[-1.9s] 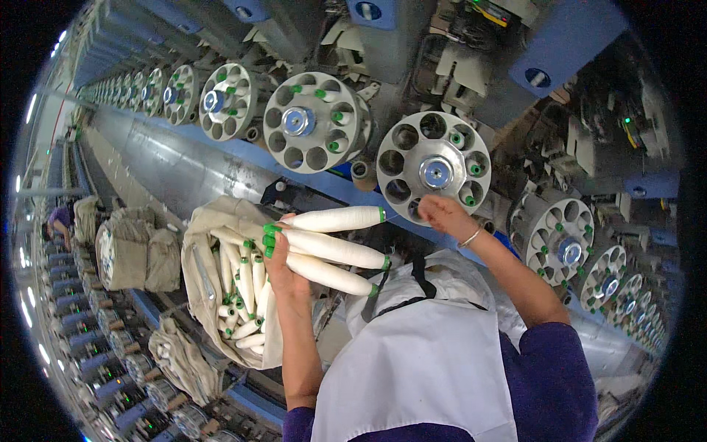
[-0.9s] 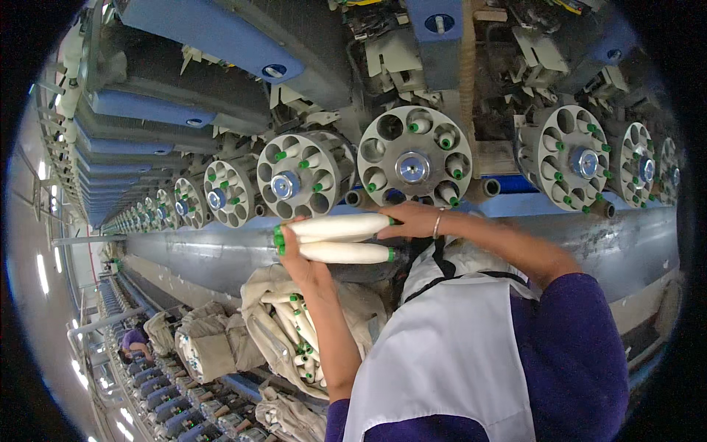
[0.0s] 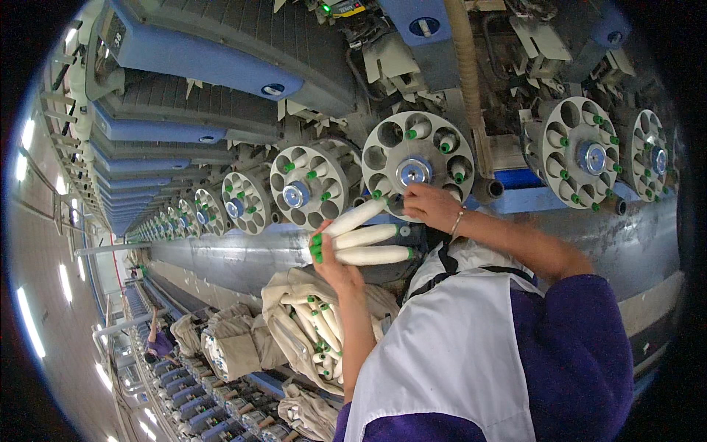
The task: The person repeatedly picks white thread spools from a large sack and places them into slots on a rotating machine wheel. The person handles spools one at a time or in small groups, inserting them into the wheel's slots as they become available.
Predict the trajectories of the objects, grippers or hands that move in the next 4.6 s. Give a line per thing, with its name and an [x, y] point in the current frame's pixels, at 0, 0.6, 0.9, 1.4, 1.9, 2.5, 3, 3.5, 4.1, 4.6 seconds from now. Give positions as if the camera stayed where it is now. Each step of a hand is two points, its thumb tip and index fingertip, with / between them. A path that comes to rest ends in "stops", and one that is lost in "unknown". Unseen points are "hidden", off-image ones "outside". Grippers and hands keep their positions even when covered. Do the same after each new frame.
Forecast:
white thread spool with green tips: [353, 218] [397, 208] [397, 208] [397, 208] [397, 208] [397, 208] [397, 208] hidden hidden hidden
white thread spool with green tips: [362, 236] [371, 240] [355, 250] [358, 245] [425, 211] [425, 211] [425, 211] hidden hidden hidden
white thread spool with green tips: [370, 255] [377, 261] [363, 273] [367, 268] [398, 241] [338, 244] [360, 167] [389, 164] [424, 161] hidden
left hand: [325, 236]/[324, 226] [348, 234]/[344, 226] [305, 255]/[317, 252] [303, 260]/[317, 257] [363, 217]/[366, 213] [279, 253]/[284, 246] [334, 171]/[334, 166] [402, 172]/[403, 169] [321, 365]/[314, 367] [317, 353]/[309, 349]
right hand: [404, 212]/[410, 209] [392, 194]/[395, 206] [384, 257]/[385, 244] [409, 183]/[413, 201] [413, 173]/[416, 186] [406, 189]/[416, 203] [404, 170]/[409, 181] [417, 162]/[416, 146] [449, 187]/[451, 172] [408, 188]/[409, 161]

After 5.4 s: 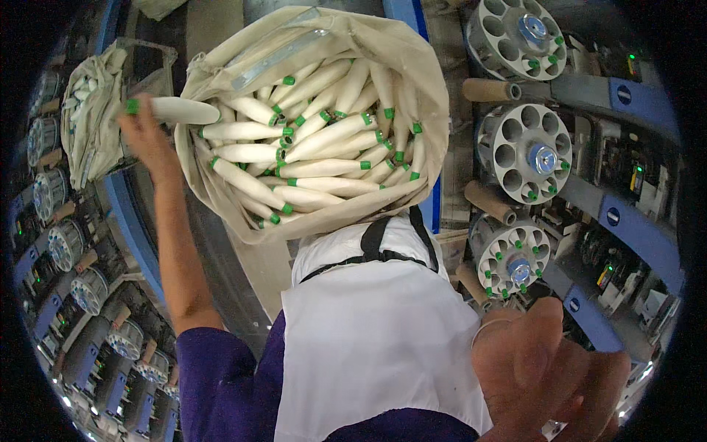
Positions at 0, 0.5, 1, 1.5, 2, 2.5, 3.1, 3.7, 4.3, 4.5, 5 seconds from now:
white thread spool with green tips: [337, 133] [337, 133] [337, 133] [337, 133] [337, 150] [495, 129] [508, 180] [550, 175] [566, 155] [568, 169] [569, 174]
white thread spool with green tips: hidden hidden hidden hidden hidden [331, 168] [518, 220] [544, 189] [560, 170] [566, 174] [544, 141]
white thread spool with green tips: [177, 110] [226, 202] [240, 203] [273, 199] [277, 206] [338, 203] [541, 262] [559, 224] [570, 205] [574, 210] [541, 167]
white thread spool with green tips: hidden hidden hidden hidden hidden hidden hidden [547, 221] [557, 195] [562, 201] [520, 175]
left hand: [159, 99]/[157, 95] [273, 211]/[281, 204] [296, 217]/[304, 204] [334, 212]/[336, 204] [333, 213]/[340, 203] [386, 220]/[409, 199] [558, 248]/[545, 226] [587, 206]/[570, 182] [585, 195]/[581, 182] [589, 200]/[587, 185] [583, 127]/[566, 110]

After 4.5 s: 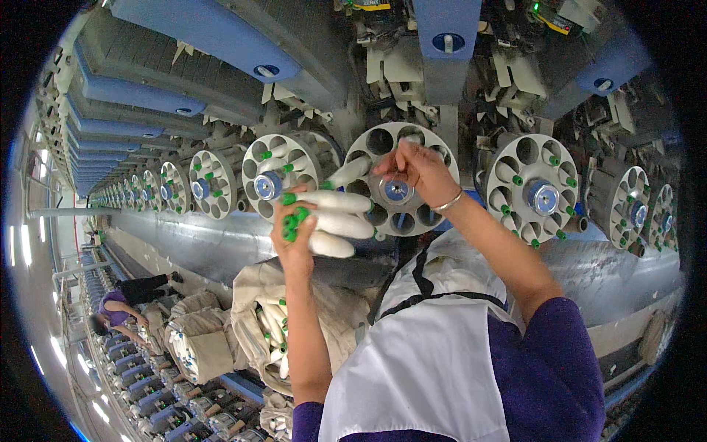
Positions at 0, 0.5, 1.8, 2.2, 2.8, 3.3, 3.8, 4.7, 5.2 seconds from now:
white thread spool with green tips: [334, 201] [297, 240] [359, 193] stops
white thread spool with green tips: [340, 224] [301, 264] [328, 260] [329, 263] [326, 268] [416, 233] [325, 268] [341, 234] [372, 216]
white thread spool with green tips: [328, 244] [304, 286] [340, 285] [340, 289] [331, 295] [424, 222] [420, 218] stops
white thread spool with green tips: hidden hidden [337, 271] [340, 273] [328, 278] [411, 244] [397, 227] stops
left hand: [314, 217]/[312, 207] [241, 266]/[254, 247] [281, 275]/[293, 266] [281, 281]/[293, 271] [285, 268]/[288, 262] [424, 235]/[422, 219] [273, 255]/[270, 236] [305, 237]/[306, 228] [405, 245]/[405, 229]
right hand: [407, 143]/[401, 168] [365, 226]/[370, 232] [363, 251]/[385, 240] [391, 192]/[396, 209] [361, 221]/[366, 228] [433, 148]/[433, 165] [343, 255]/[345, 247] [382, 163]/[384, 172] [399, 188]/[396, 181]

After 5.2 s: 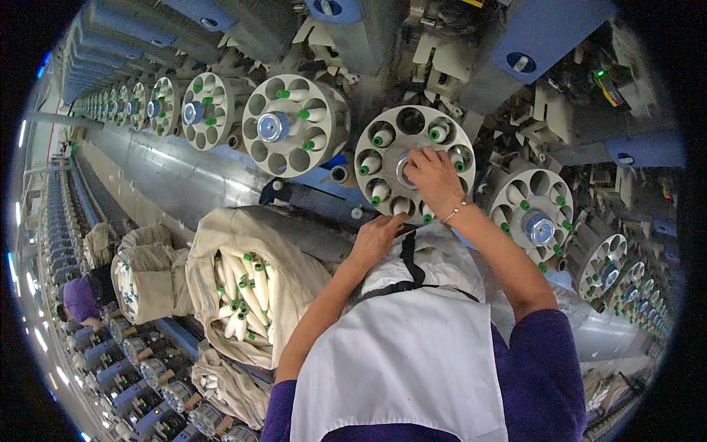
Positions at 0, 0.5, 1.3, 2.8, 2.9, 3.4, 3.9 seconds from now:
white thread spool with green tips: [401, 209] [314, 226] [317, 231] hidden hidden hidden hidden
left hand: [397, 231]/[402, 215] [255, 216]/[271, 213] [253, 248]/[268, 239] [245, 331]/[245, 334] [241, 328]/[242, 335] [246, 320]/[238, 308] [230, 324]/[231, 322]
right hand: [414, 173]/[413, 165] [348, 238]/[351, 222] [358, 225]/[354, 224] [299, 256]/[284, 262] [292, 280]/[279, 286] [269, 287]/[258, 288] [277, 281]/[270, 281]

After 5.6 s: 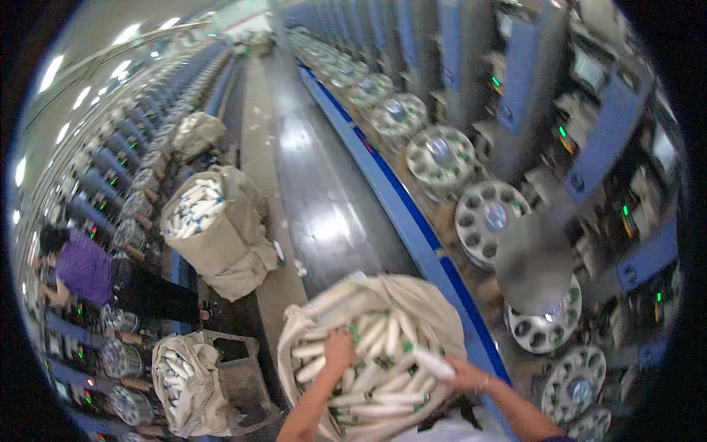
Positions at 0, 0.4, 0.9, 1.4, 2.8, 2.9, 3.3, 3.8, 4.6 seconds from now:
white thread spool with green tips: [433, 364] [484, 300] [501, 297] [518, 283] [545, 277] stops
white thread spool with green tips: [313, 349] [450, 308] [536, 311] [535, 293] [548, 278] [555, 280] [538, 272] [550, 291] [550, 291]
white thread spool with green tips: hidden [424, 331] [496, 329] [499, 304] [537, 293] [525, 293] [515, 286] [522, 295] [500, 294]
white thread spool with green tips: hidden hidden hidden hidden hidden hidden [518, 285] [527, 294] [501, 304]
white thread spool with green tips: hidden [427, 344] [499, 328] [498, 304] [527, 306] [515, 307] [506, 300] [512, 309] [487, 318]
left hand: [348, 349]/[349, 338] [434, 322]/[424, 315] [502, 293]/[495, 293] [508, 260]/[502, 263] [535, 255]/[530, 248] [523, 252]/[519, 247] [518, 262]/[512, 258] [525, 258]/[520, 260] [489, 260]/[488, 265]
right hand: [434, 386]/[434, 362] [509, 298]/[479, 308] [516, 304]/[501, 318] [571, 301]/[562, 310] [544, 297]/[532, 305] [553, 298]/[543, 304] [566, 293]/[558, 302] [547, 295]/[543, 292] [551, 306]/[540, 315]

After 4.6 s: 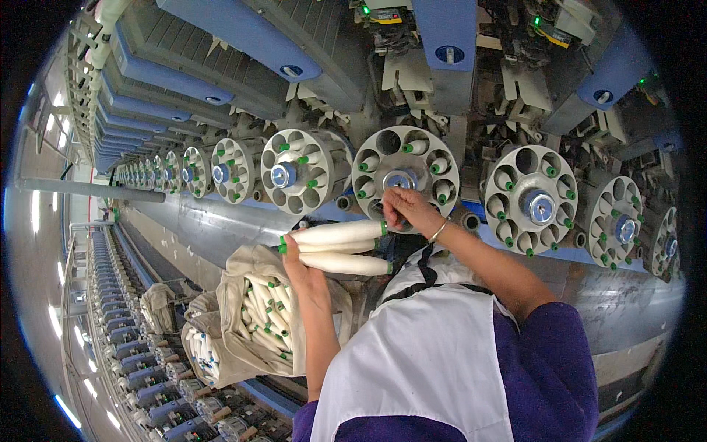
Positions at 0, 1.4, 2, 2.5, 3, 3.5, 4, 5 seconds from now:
white thread spool with green tips: [337, 232] [379, 210] [379, 210] [379, 210] [379, 210] [379, 210] [379, 210] hidden
white thread spool with green tips: [337, 246] [347, 236] [372, 226] [388, 224] [380, 224] [397, 214] [420, 217] [420, 217]
white thread spool with green tips: [342, 263] [357, 261] [370, 253] [376, 252] [375, 253] [385, 244] [365, 248] [388, 223]
left hand: [285, 238]/[298, 232] [303, 231]/[317, 232] [336, 215]/[340, 217] [349, 204]/[354, 211] [339, 207]/[345, 214] [376, 208]/[370, 209] [318, 210]/[328, 204] [387, 210]/[369, 196]
right hand: [389, 191]/[390, 207] [378, 246]/[363, 222] [403, 223]/[405, 218] [428, 232]/[426, 219] [406, 221]/[408, 215] [426, 211]/[425, 212] [404, 203]/[399, 202] [406, 182]/[402, 179]

